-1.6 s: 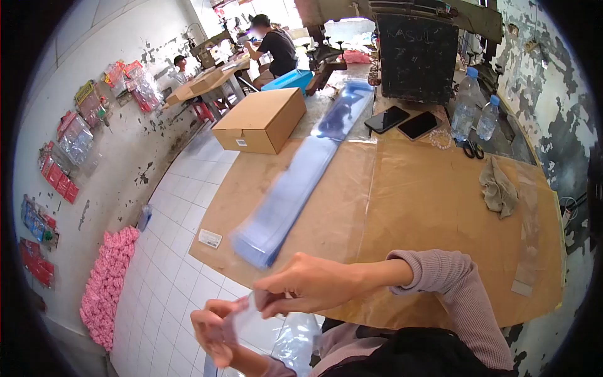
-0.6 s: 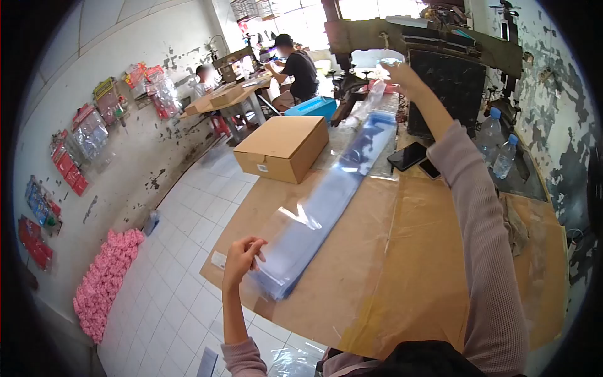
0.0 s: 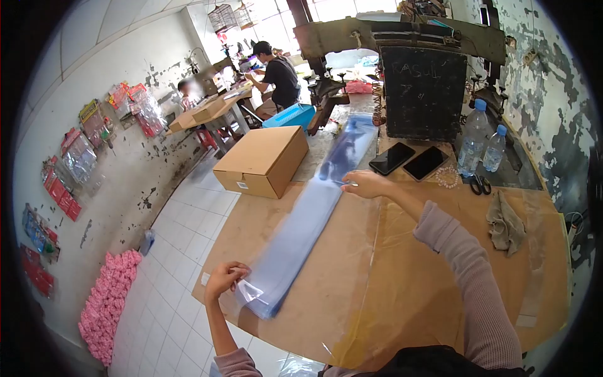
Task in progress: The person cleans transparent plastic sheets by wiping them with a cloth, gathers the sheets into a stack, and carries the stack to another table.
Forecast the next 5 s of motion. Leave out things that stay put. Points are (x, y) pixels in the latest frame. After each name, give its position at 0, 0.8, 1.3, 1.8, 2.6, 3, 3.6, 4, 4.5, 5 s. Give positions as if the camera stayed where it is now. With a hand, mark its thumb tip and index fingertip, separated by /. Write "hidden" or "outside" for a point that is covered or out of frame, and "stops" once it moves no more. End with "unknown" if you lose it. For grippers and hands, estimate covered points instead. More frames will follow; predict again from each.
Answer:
long transparent plastic sheet: (534, 259) (534, 259) (531, 264) (456, 301) (464, 287) (477, 281) (464, 285) (463, 288) (455, 296) (451, 290)
crumpled beige cloth: (505, 223) (505, 223) (505, 223) (505, 223) (407, 320) (402, 323) (473, 262) (545, 229) (558, 254) (557, 249)
left hand: (244, 272)/(247, 271) (292, 301)/(275, 276) (398, 342)/(400, 310) (395, 361)/(399, 328) (380, 333)/(370, 304) (383, 330)/(367, 301) (364, 319)/(324, 291) (300, 317)/(272, 293) (300, 324)/(295, 299) (286, 313)/(288, 309)
right hand: (342, 190)/(341, 181) (421, 241)/(417, 218) (494, 328)/(519, 309) (461, 291)/(463, 267) (415, 330)/(407, 318) (394, 329)/(388, 313) (468, 285)/(460, 267) (549, 241)/(544, 227) (559, 237)/(556, 238) (554, 233)/(552, 226)

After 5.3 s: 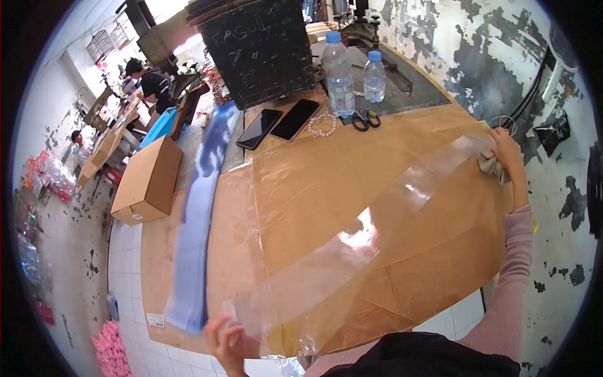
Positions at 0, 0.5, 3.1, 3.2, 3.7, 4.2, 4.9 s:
long transparent plastic sheet: (367, 238) (383, 235) hidden (393, 221) (415, 205) stops
crumpled beige cloth: (492, 165) (276, 325) hidden (468, 167) (476, 158) (455, 157) (487, 157)
left hand: (240, 333)/(237, 331) (254, 341)/(254, 342) unknown
right hand: (493, 142)/(490, 132) (256, 351)/(241, 337) unknown

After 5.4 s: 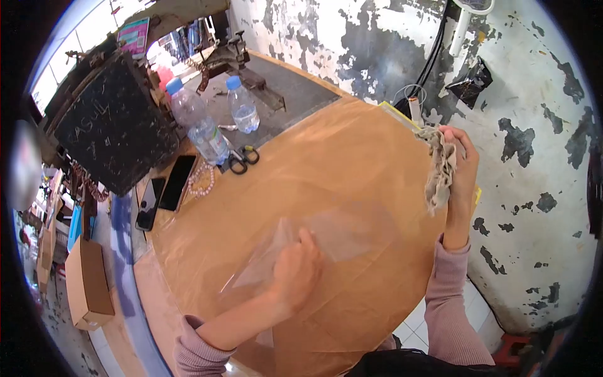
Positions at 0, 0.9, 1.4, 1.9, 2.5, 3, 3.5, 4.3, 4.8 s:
long transparent plastic sheet: (283, 250) (279, 267) (279, 267) (276, 267) (274, 265) (212, 256) (137, 331) (250, 303) (273, 294)
crumpled beige cloth: (439, 168) (305, 257) (340, 220) (337, 210) (376, 202) (364, 287) (364, 287) (364, 287) (369, 210)
left hand: (304, 254)/(313, 229) (292, 269)/(288, 240) (294, 271)/(289, 242) (294, 270)/(289, 242) (307, 273)/(288, 243) (226, 237)/(227, 231) (107, 285)/(116, 281) (252, 274)/(251, 258) (264, 280)/(274, 257)
right hand: (448, 131)/(440, 131) (332, 243)/(331, 236) (359, 202)/(360, 197) (352, 185)/(354, 180) (387, 164)/(394, 156) (319, 214)/(317, 202) (327, 146)/(336, 129) (308, 162)/(303, 152) (364, 180)/(365, 167)

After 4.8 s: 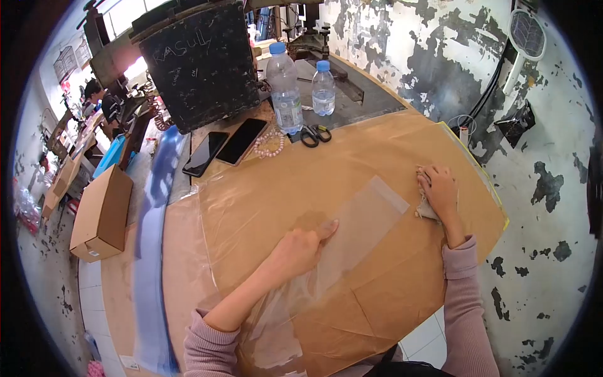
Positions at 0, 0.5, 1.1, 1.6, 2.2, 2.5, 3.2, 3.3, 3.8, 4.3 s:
long transparent plastic sheet: (320, 262) (318, 272) (318, 273) (316, 233) (332, 271) (329, 274) (331, 258) (331, 262) (326, 268) (327, 266)
crumpled beige cloth: (427, 200) (369, 226) (363, 234) (408, 197) (424, 205) (389, 256) (386, 253) (382, 252) stops
left hand: (318, 244)/(333, 224) (327, 251)/(328, 224) (329, 250)/(330, 223) (303, 239)/(321, 209) (339, 289)/(354, 268) (338, 297)/(353, 269) (346, 287)/(356, 261) (345, 284)/(351, 258) stops
right hand: (422, 178)/(424, 168) (354, 216)/(355, 208) (352, 211)/(356, 206) (412, 166)/(413, 161) (420, 185)/(421, 179) (363, 247)/(361, 239) (359, 251)/(352, 240) (360, 239)/(354, 230) (367, 232)/(362, 227) (359, 234)/(355, 230)

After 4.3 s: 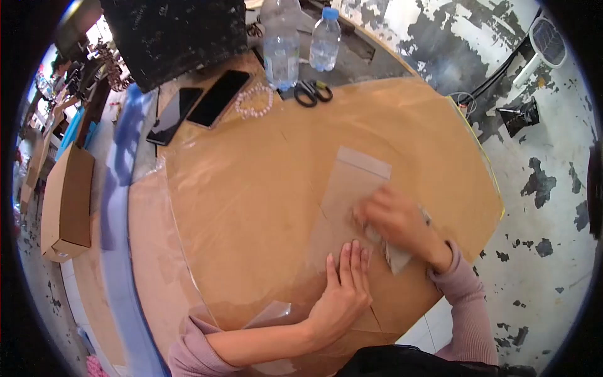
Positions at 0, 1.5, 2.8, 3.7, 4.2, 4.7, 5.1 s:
long transparent plastic sheet: (332, 259) (341, 246) (328, 255) (249, 373) (284, 340) (341, 371) outside
crumpled beige cloth: (398, 240) (388, 191) (405, 156) (410, 149) stops
left hand: (352, 280)/(358, 252) (356, 275)/(359, 249) (350, 273)/(359, 244) (78, 293)/(121, 191) (197, 264)/(246, 193) outside outside
right hand: (371, 222)/(368, 218) (357, 190)/(355, 186) (397, 118)/(397, 121) (568, 112)/(542, 74) (558, 87)/(528, 63) (526, 60)/(515, 49) outside

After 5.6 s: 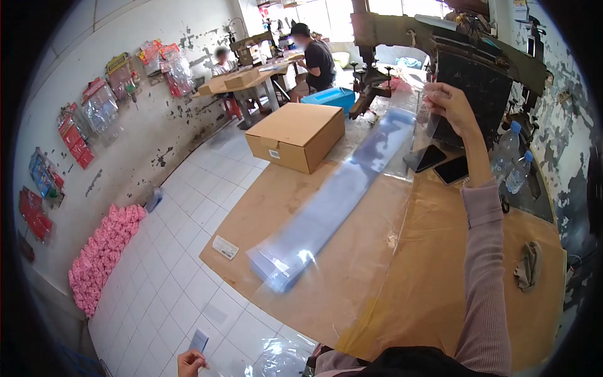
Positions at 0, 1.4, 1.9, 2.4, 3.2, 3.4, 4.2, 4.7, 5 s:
long transparent plastic sheet: (330, 245) (339, 188) (334, 203) hidden hidden hidden hidden hidden hidden
bluish stack of plastic sheets: (334, 198) (334, 198) (334, 198) (334, 198) (334, 198) (334, 198) (344, 194) (363, 200) (366, 200)
left hand: (202, 360)/(202, 354) (288, 270)/(290, 264) (298, 284)/(285, 268) (301, 278)/(283, 230) (300, 279)/(285, 238) (302, 279)/(288, 239) (274, 257)/(285, 233) (359, 139)/(353, 137) (370, 133)/(368, 136)
right hand: (430, 93)/(425, 88) (369, 187)/(374, 167) (378, 187)/(384, 170) (402, 208)/(402, 196) (407, 223)/(405, 206) (405, 225)/(405, 208) (303, 258)/(318, 251) (400, 139)/(404, 149) (398, 129)/(401, 141)

